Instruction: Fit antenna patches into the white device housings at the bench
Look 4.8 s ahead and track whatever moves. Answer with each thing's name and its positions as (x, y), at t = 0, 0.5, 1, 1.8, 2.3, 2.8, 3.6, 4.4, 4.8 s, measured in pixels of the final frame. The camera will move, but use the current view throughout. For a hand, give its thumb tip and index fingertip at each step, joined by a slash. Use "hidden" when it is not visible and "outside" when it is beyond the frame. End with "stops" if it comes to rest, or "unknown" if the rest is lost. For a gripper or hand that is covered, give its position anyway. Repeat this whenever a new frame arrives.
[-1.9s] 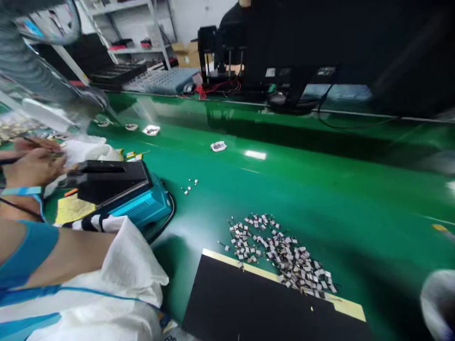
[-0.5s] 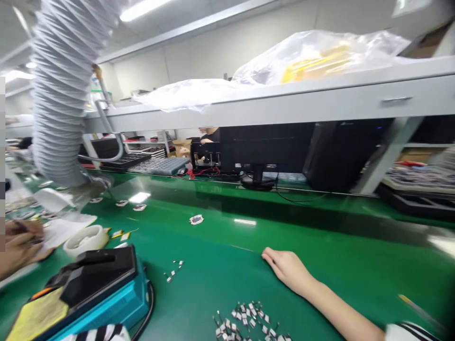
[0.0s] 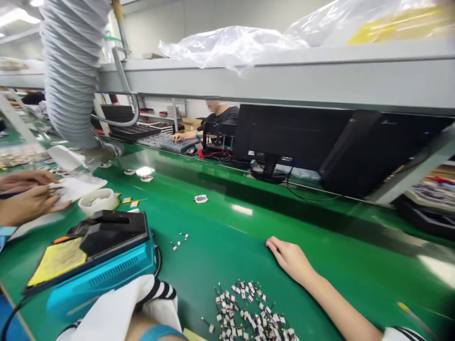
pile of small antenna patches: (250, 314) (250, 314) (250, 314) (250, 314) (275, 325) (273, 324) (269, 325) (269, 333) (269, 333)
right hand: (268, 242)/(267, 248) (266, 244)/(267, 249) (267, 247)/(267, 250) outside/(278, 283) outside/(263, 302) outside/(268, 335) (282, 307)/(256, 290) (292, 324)/(274, 301) (290, 324)/(271, 298)

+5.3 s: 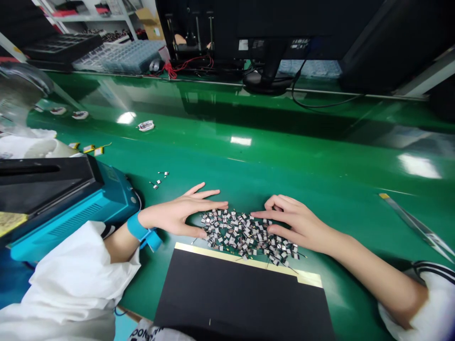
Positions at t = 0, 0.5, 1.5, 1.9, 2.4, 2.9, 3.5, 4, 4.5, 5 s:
right hand: (268, 228)/(251, 215) (266, 229)/(251, 216) (278, 219)/(262, 221) (283, 217)/(264, 222) (280, 218)/(260, 216) (280, 218)/(260, 220) (265, 217)/(244, 212) (260, 217)/(239, 208) stops

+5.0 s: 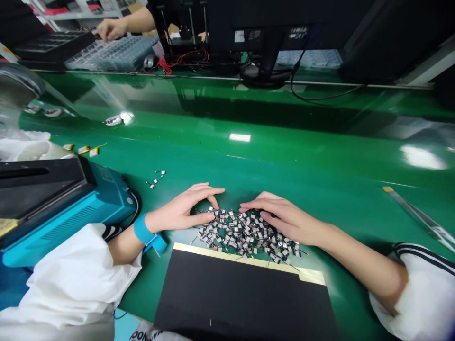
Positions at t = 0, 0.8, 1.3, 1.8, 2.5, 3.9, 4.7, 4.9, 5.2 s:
left hand: (215, 217)/(228, 192) (213, 209)/(225, 192) (225, 227)/(238, 195) (223, 229)/(236, 194) (218, 219)/(230, 188) (215, 213)/(225, 202) (213, 206)/(225, 203) (205, 198)/(222, 195) (161, 183)/(174, 165)
right hand: (262, 212)/(241, 207) (268, 203)/(250, 203) (268, 204)/(249, 202) (268, 207)/(249, 205) (289, 206)/(272, 203) (285, 227)/(266, 229) (285, 215)/(268, 210) (276, 211)/(264, 204) (278, 210)/(263, 206)

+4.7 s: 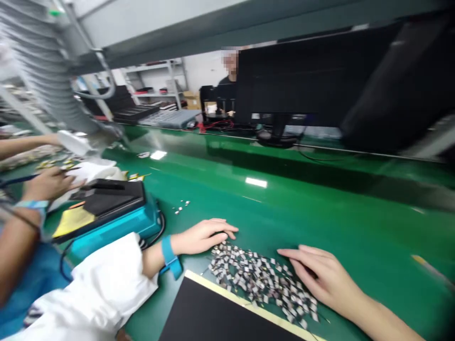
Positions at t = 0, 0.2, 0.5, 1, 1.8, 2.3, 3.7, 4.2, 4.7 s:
small antenna patch with wire lead: (180, 208) (180, 208) hidden hidden hidden hidden hidden hidden (212, 203)
left hand: (226, 236)/(238, 237) (220, 228)/(235, 229) (186, 209)/(197, 196) (189, 212)/(194, 215) (195, 209)/(200, 195) (195, 207)/(198, 207) (195, 209)/(199, 211) (191, 210)/(200, 203) (210, 207)/(214, 201)
right hand: (295, 259)/(278, 251) (285, 253)/(275, 246) stops

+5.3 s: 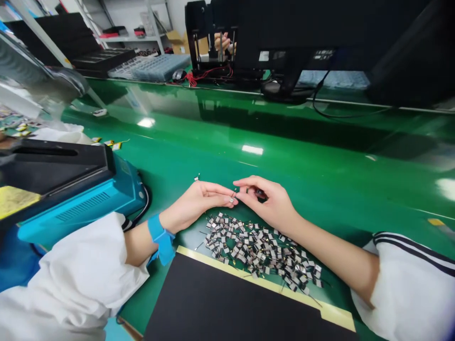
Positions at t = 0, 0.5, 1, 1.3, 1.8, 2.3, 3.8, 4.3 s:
small antenna patch with wire lead: (234, 194) (236, 193) (241, 197) (241, 199) (234, 192) (197, 173) hidden hidden
left hand: (234, 200)/(237, 195) (230, 198)/(237, 195) (229, 203)/(238, 204) (230, 205)/(239, 206) (220, 198)/(229, 194) (191, 175)/(196, 170) (226, 214)/(231, 210) (227, 219)/(230, 213)
right hand: (239, 195)/(235, 188) (239, 196)/(238, 195) (242, 200)/(243, 201) (242, 203)/(244, 204) (241, 202)/(242, 202) (241, 200)/(239, 201) (241, 205)/(241, 206) (240, 208)/(245, 210)

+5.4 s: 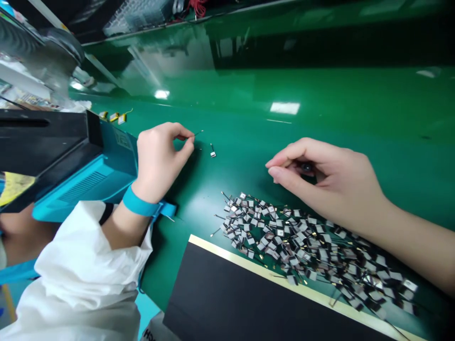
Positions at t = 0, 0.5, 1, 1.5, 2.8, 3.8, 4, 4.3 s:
small antenna patch with wire lead: (213, 153) (215, 153) (260, 181) (260, 183) (262, 185) (216, 136) (179, 134) (188, 141)
left hand: (192, 140)/(192, 141) (214, 149)/(208, 147) (257, 184)/(268, 169) (249, 191)/(258, 182) (247, 198)/(259, 188) (213, 147)/(217, 142) (187, 132)/(183, 133) (190, 140)/(189, 140)
right hand: (272, 170)/(272, 172) (272, 172)/(273, 175) (265, 180)/(261, 171) (273, 186)/(274, 186) (280, 186)/(286, 190) (277, 178)/(283, 178) stops

